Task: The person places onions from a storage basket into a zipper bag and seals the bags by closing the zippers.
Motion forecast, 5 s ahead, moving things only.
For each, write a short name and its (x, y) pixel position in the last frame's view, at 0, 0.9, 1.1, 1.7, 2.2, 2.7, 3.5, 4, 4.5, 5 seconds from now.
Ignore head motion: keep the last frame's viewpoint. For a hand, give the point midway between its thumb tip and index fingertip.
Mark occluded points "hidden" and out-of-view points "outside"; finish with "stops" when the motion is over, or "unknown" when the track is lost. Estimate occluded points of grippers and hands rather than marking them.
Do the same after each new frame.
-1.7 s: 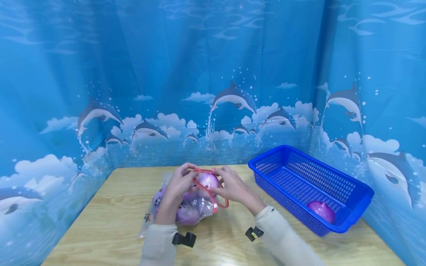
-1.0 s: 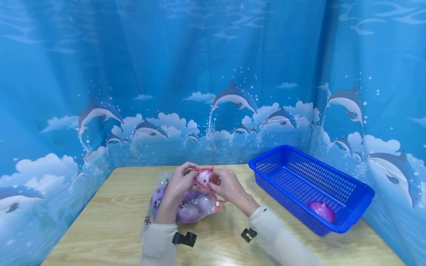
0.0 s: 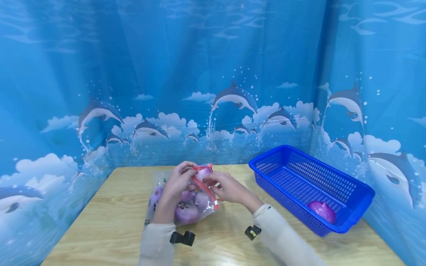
purple onion: (322, 213) (322, 213) (322, 213) (322, 213) (322, 213) (322, 209) (300, 193) (307, 201) (301, 197) (296, 186)
right hand: (206, 186) (242, 181) (260, 178) (297, 193) (306, 203) (308, 204) (293, 188) (297, 192) (298, 194) (291, 181)

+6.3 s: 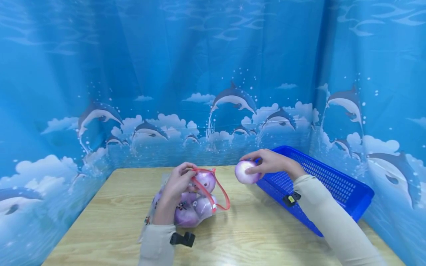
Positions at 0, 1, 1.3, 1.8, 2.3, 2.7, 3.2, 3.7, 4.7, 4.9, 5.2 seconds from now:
clear zipper bag with red seal: (189, 202) (190, 203) (191, 203) (194, 203) (198, 203) (201, 203) (208, 202) (222, 192) (222, 198) stops
purple onion: (248, 172) (217, 188) (216, 190) (212, 192) hidden hidden hidden hidden hidden hidden hidden
left hand: (196, 171) (198, 171) (198, 170) (200, 169) (201, 169) (201, 168) (194, 161) (189, 169) (188, 163) stops
right hand: (243, 168) (213, 183) (214, 185) (212, 183) (215, 180) (222, 180) (232, 172) (250, 156) (251, 153) (230, 149) (195, 160)

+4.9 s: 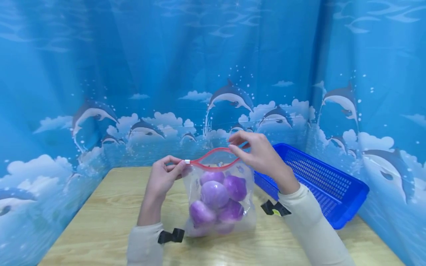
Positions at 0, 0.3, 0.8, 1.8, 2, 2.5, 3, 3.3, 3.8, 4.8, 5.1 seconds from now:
clear zipper bag with red seal: (219, 197) (218, 197) (216, 197) (212, 193) (211, 193) (209, 190) (205, 188) (203, 188) (202, 188) (203, 185) (204, 184)
left hand: (184, 163) (182, 161) (182, 161) (182, 161) (180, 162) (173, 162) (167, 162) (166, 162) (165, 162) (177, 164) (180, 169)
right hand: (227, 147) (192, 159) (185, 163) (193, 164) (194, 164) (205, 163) (220, 160) (229, 159) (240, 160) (230, 160) (226, 170)

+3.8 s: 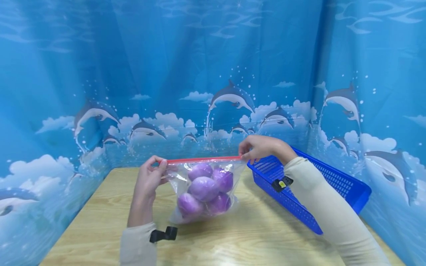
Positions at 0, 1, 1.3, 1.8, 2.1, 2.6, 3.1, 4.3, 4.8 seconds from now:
clear zipper bag with red seal: (203, 188) (204, 186) (205, 185) (206, 185) (206, 185) (212, 195) stops
left hand: (166, 162) (179, 165) (181, 170) (185, 173) (183, 175) (187, 173) (199, 177) (199, 181) (193, 179)
right hand: (241, 160) (231, 161) (228, 171) (226, 175) (225, 172) (233, 170) (227, 172) (221, 182) (222, 179)

